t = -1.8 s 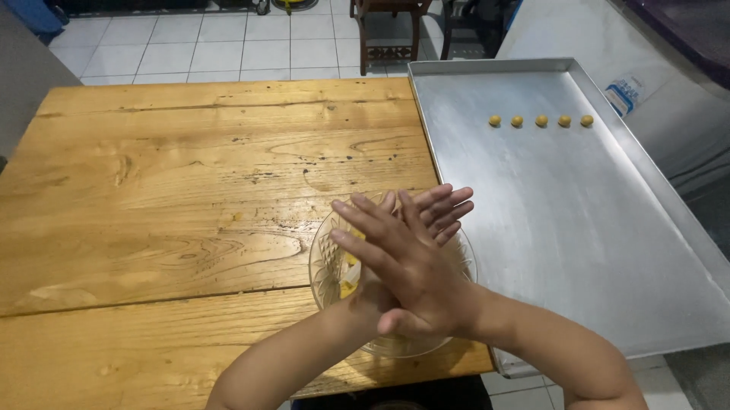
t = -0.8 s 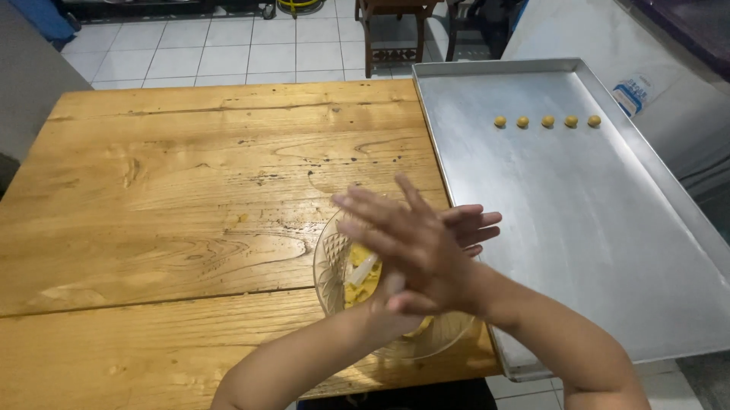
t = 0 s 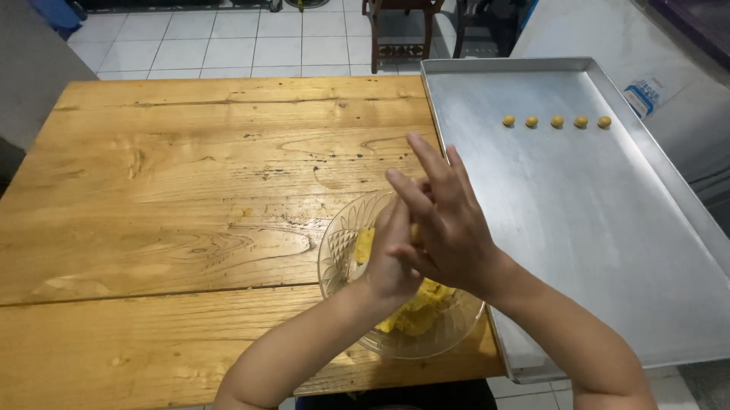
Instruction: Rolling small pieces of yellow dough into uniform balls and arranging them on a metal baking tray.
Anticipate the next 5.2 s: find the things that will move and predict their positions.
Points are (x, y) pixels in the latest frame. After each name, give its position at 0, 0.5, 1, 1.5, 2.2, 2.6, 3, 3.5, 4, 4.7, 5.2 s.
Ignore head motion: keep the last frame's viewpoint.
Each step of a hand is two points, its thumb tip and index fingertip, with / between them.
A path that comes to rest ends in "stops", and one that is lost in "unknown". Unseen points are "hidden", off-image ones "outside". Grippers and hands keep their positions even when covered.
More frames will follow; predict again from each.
small yellow dough ball: (415, 232) (430, 219) (443, 206) (442, 211) (436, 216) (433, 215) (433, 216) (435, 215) (434, 218) (432, 217) (429, 214)
left hand: (416, 182)/(454, 172) (424, 179)/(452, 164) (442, 208)/(462, 174) (443, 215)/(460, 177) (440, 222)/(453, 179) (441, 229)/(455, 184) (438, 226)/(452, 181) (437, 224)/(453, 181) (436, 222)/(454, 177) (432, 215)/(453, 180) (433, 214)/(450, 177)
right hand: (391, 250)/(387, 176) (408, 224)/(416, 209) (432, 213)/(442, 180) (428, 216)/(434, 188) (426, 221)/(423, 199) (423, 220)/(420, 198) (422, 221)/(420, 198) (425, 222)/(423, 197) (422, 223)/(420, 200) (421, 223)/(418, 198) (420, 220)/(416, 195)

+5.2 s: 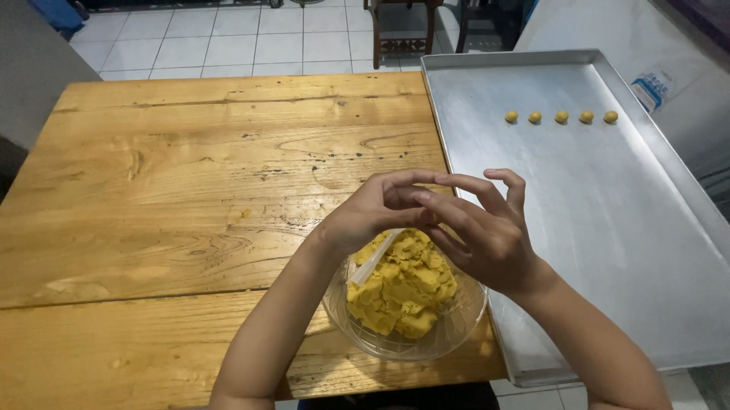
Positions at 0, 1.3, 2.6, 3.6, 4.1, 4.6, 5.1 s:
small yellow dough ball: (430, 216) (434, 214) (434, 226) (490, 113) (483, 119) (483, 121) (487, 113)
translucent plastic spoon: (378, 254) (378, 254) (378, 254) (378, 254) (378, 254) (378, 254) (390, 236)
left hand: (434, 217)/(452, 178) (434, 211)/(448, 168) (436, 232)/(457, 183) (430, 203)/(433, 179) (430, 204)/(433, 184) (429, 203)/(432, 186) (398, 239)/(386, 227)
right hand: (421, 222)/(416, 197) (426, 218)/(418, 195) (439, 241)/(426, 221) (490, 119)/(489, 107) (494, 113)/(488, 101) (493, 121)/(480, 111) (475, 155)/(460, 141)

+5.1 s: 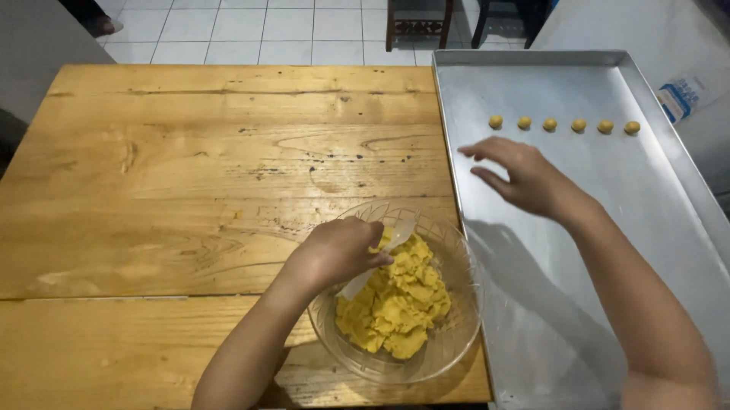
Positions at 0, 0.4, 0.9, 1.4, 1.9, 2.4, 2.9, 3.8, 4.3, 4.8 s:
translucent plastic spoon: (380, 255) (390, 239) (372, 227) (368, 227) (369, 227) (373, 231) (375, 233) (371, 234) (372, 233) (380, 242)
small piece of yellow dough: hidden hidden hidden hidden hidden hidden hidden hidden (414, 257) (430, 248)
left hand: (388, 260)/(377, 243) (373, 266)/(369, 249) (367, 252)/(358, 252) (363, 252)/(359, 252) (368, 257)/(361, 255) (372, 261)/(365, 258) (373, 259)/(364, 257) (368, 259)/(360, 252) (367, 261)/(359, 255) (370, 273)/(374, 250)
right hand: (475, 172)/(461, 156) (427, 282)/(412, 269) (429, 272)/(415, 260) (423, 281)/(413, 269) (427, 258)/(416, 243) (410, 272)/(404, 250) (410, 253)/(409, 249) (417, 252)/(406, 239) (420, 262)/(414, 260) (433, 249)/(417, 236)

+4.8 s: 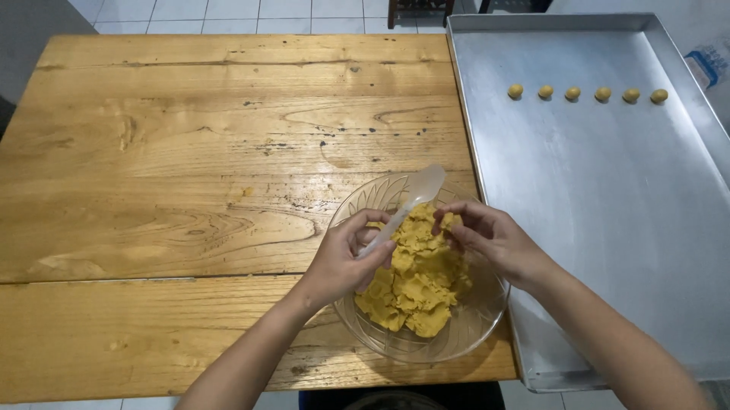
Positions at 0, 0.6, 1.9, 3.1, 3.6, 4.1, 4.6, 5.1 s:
small piece of yellow dough: (451, 223) (459, 236) (463, 234) (472, 237) (469, 229) (473, 231) (462, 236) (467, 239)
right hand: (454, 224)/(436, 211) (447, 256)/(441, 236) (453, 253)/(433, 219) (474, 239)/(453, 232) (476, 224)/(451, 212) (462, 248)/(451, 215) (460, 245)/(440, 214) (459, 243)/(445, 243)

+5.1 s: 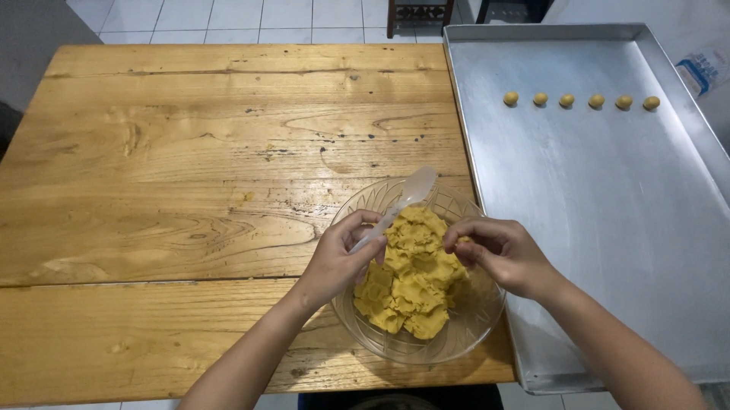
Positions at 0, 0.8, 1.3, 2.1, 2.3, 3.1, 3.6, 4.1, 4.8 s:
translucent plastic spoon: (395, 213) (394, 213) (395, 214) (412, 238) (410, 236) (413, 237) (415, 248) (417, 252) (420, 257)
small piece of yellow dough: (464, 241) (448, 254) (453, 237) (460, 209) (457, 212) (474, 212) (443, 229) (442, 235) (452, 240)
left hand: (381, 242)/(390, 224) (382, 241)/(389, 224) (378, 232)/(387, 227) (396, 254)/(401, 248) (396, 254)/(401, 247) (399, 255)/(403, 249) (403, 257)/(404, 254) (404, 267)/(406, 261) (405, 276)/(407, 265)
right hand: (457, 245)/(443, 246) (440, 255)/(433, 231) (449, 242)/(438, 224) (470, 210)/(456, 196) (468, 210)/(450, 200) (485, 219)/(473, 195) (457, 232)/(443, 222) (451, 239)/(436, 234) (449, 247)/(436, 227)

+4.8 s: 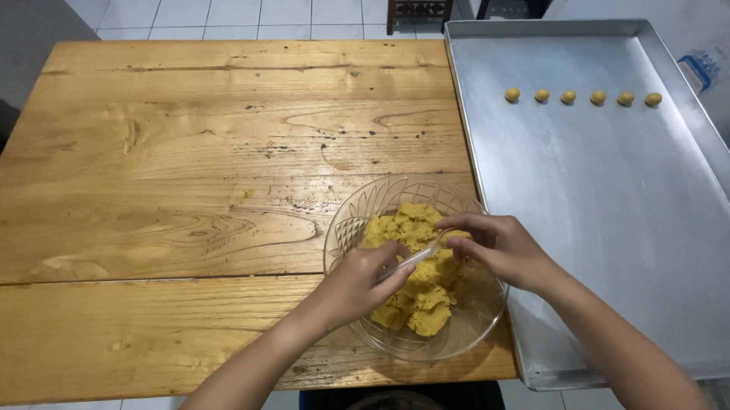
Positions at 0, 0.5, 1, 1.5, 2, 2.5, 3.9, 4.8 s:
small piece of yellow dough: (455, 237) (459, 239) (450, 240) (453, 228) (457, 229) (453, 217) (455, 249) hidden
left hand: (407, 272)/(409, 262) (409, 281)/(414, 268) (409, 277)/(413, 267) (409, 268)/(412, 261) (412, 267)/(414, 260) (407, 260)/(413, 254) (509, 259)/(528, 163) (373, 153)/(469, 120)
right hand: (452, 243)/(438, 223) (449, 247)/(438, 230) (455, 236)/(441, 231) (466, 220)/(451, 210) (477, 208)/(464, 210) (483, 214)/(468, 194) (454, 237)/(469, 231) (386, 328)/(343, 213)

